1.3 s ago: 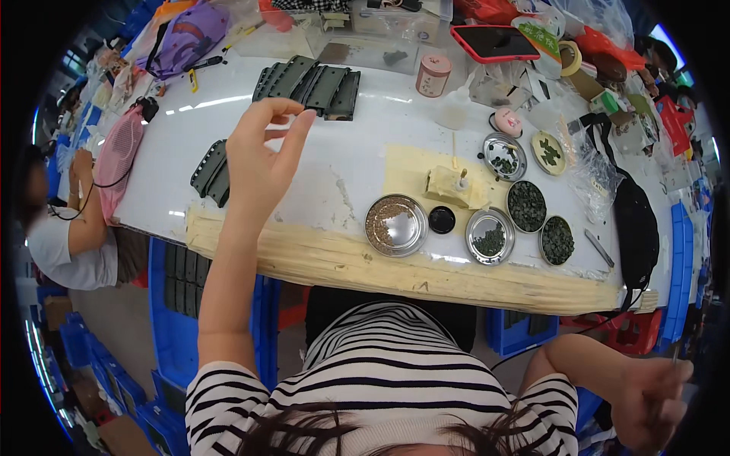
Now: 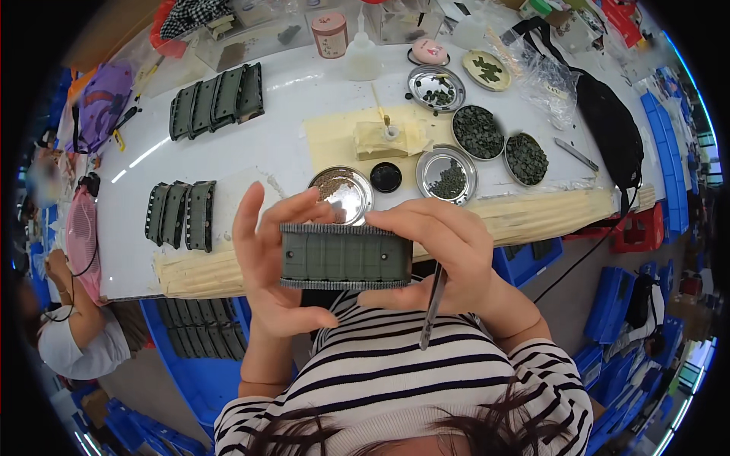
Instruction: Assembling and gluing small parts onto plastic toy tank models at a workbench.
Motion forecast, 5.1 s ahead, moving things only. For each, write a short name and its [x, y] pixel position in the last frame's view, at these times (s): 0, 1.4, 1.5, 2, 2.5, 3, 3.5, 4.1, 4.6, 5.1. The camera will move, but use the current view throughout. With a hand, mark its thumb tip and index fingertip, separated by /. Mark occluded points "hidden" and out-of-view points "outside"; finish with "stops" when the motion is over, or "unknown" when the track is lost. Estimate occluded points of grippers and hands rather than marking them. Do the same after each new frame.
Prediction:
green toy tank hull: [346, 256] [334, 226] [338, 227] [366, 219] [363, 219] [363, 219] [365, 216] [365, 214] [314, 204] [298, 216]
metal tweezers: [433, 302] [493, 170] [492, 171] [482, 204] [442, 220] [437, 219] [438, 220] [440, 216] [464, 176] [448, 178]
left hand: [331, 316]/[286, 195] [320, 228]/[318, 192] [321, 229]/[333, 209] [362, 213]/[380, 218] [337, 197]/[366, 215] [335, 197]/[367, 211] [335, 194]/[367, 200] [339, 194]/[371, 200] [320, 209]/[289, 159] [294, 213]/[283, 169]
right hand: [370, 290]/[374, 218] [458, 168]/[459, 169] [458, 168]/[459, 168] [434, 201]/[428, 193] [409, 233]/[384, 206] [398, 232]/[380, 205] [388, 236]/[376, 203] [391, 224]/[379, 200] [433, 168]/[417, 171] [407, 175]/[406, 174]

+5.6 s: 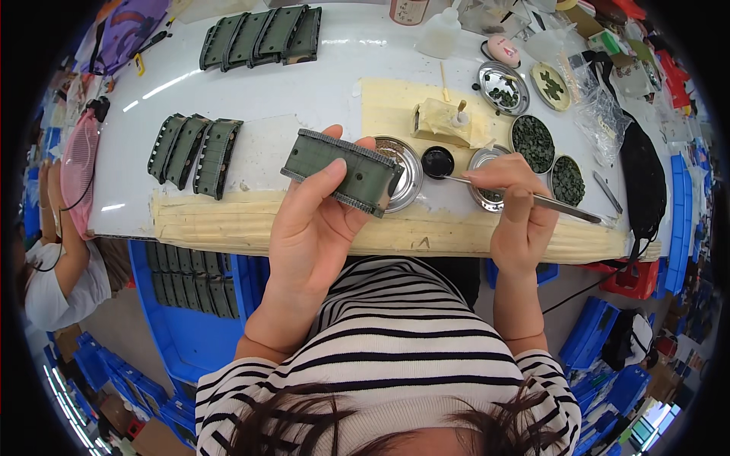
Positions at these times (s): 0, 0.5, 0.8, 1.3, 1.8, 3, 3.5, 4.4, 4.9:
green toy tank hull: [342, 172] [351, 174] [350, 176] [347, 176] [350, 176] [364, 181] [363, 179] [350, 145] [350, 150]
metal tweezers: [525, 197] [502, 210] [499, 208] [495, 204] [489, 217] [495, 252] [492, 253] [480, 257] [458, 252]
left hand: [331, 163]/[337, 132] [346, 165]/[349, 140] [344, 166]/[352, 140] [342, 166]/[351, 140] [345, 168]/[354, 142] [356, 174]/[360, 136] [352, 171]/[362, 130] [275, 117]/[350, 130] [267, 125]/[337, 132]
right hand: [492, 185]/[472, 180] [460, 202]/[440, 186] [479, 201]/[436, 186] [446, 197]/[433, 183] [439, 204]/[430, 186] [456, 229]/[444, 204] [469, 251]/[447, 209] [428, 309]/[419, 198] [404, 243]/[395, 195]

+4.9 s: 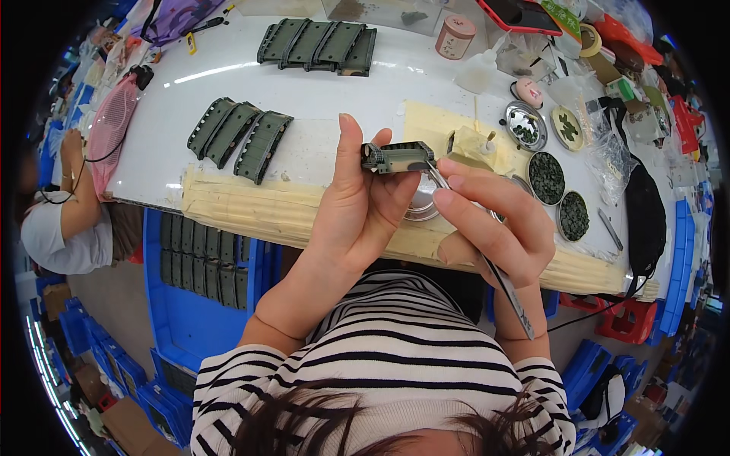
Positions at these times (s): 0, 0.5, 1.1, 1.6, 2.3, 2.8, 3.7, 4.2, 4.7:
green toy tank hull: [397, 157] [396, 162] [386, 165] [382, 169] [379, 172] [380, 169] [386, 156] [333, 166] [337, 166]
metal tweezers: [484, 249] [476, 254] [505, 243] [496, 244] [492, 247] [496, 240] [492, 228] [478, 195] [461, 185]
left hand: [330, 121]/[387, 141] [330, 128]/[382, 142] [340, 137]/[367, 95] [347, 152]/[355, 95] [344, 162]/[345, 101] [339, 155]/[353, 97] [329, 124]/[394, 142] [311, 144]/[324, 118] [332, 156]/[312, 120]
right hand: [438, 238]/[439, 194] [428, 220]/[440, 201] [472, 253]/[463, 201] [458, 247]/[456, 203] [474, 245]/[456, 197] [483, 243]/[459, 199] [455, 243]/[441, 184] [442, 188]/[440, 181] [426, 182]/[429, 177]

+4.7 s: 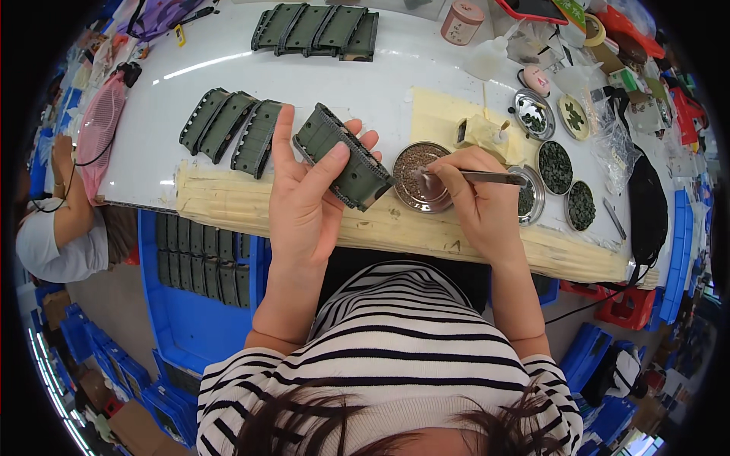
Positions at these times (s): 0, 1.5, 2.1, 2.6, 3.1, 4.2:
green toy tank hull: [343, 157] [421, 196] [429, 198] [428, 198] [428, 198] [375, 168]
metal tweezers: [473, 176] [528, 212] [488, 264] [487, 264] [491, 264] [525, 202]
left hand: [339, 148]/[314, 108] [418, 159]/[429, 190] [418, 160]/[439, 185] [423, 163]/[441, 188] [426, 166]/[444, 191] [358, 156]/[374, 124]
right hand: [437, 172]/[440, 168] [478, 204]/[471, 183] [440, 247]/[450, 208] [439, 248]/[451, 211] [443, 248]/[455, 209] [496, 181]/[493, 179]

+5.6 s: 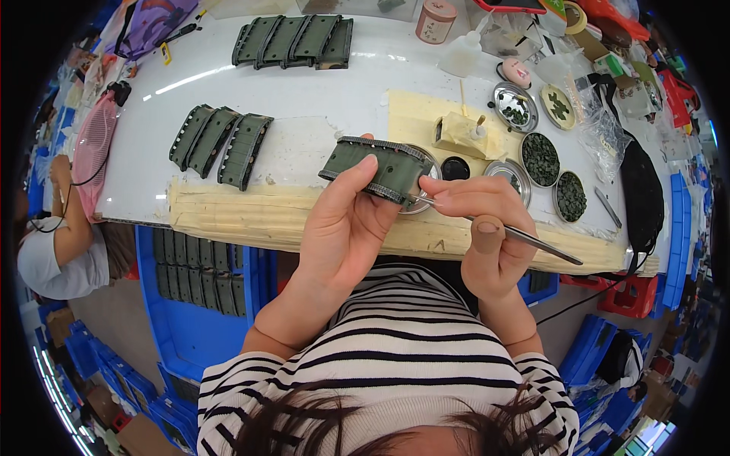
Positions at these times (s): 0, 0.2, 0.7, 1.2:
metal tweezers: [498, 228] [498, 228] [493, 250] [496, 267]
right hand: [460, 217]/[443, 203] [457, 217]/[442, 202] [446, 237]/[437, 217] [446, 269]/[447, 230]

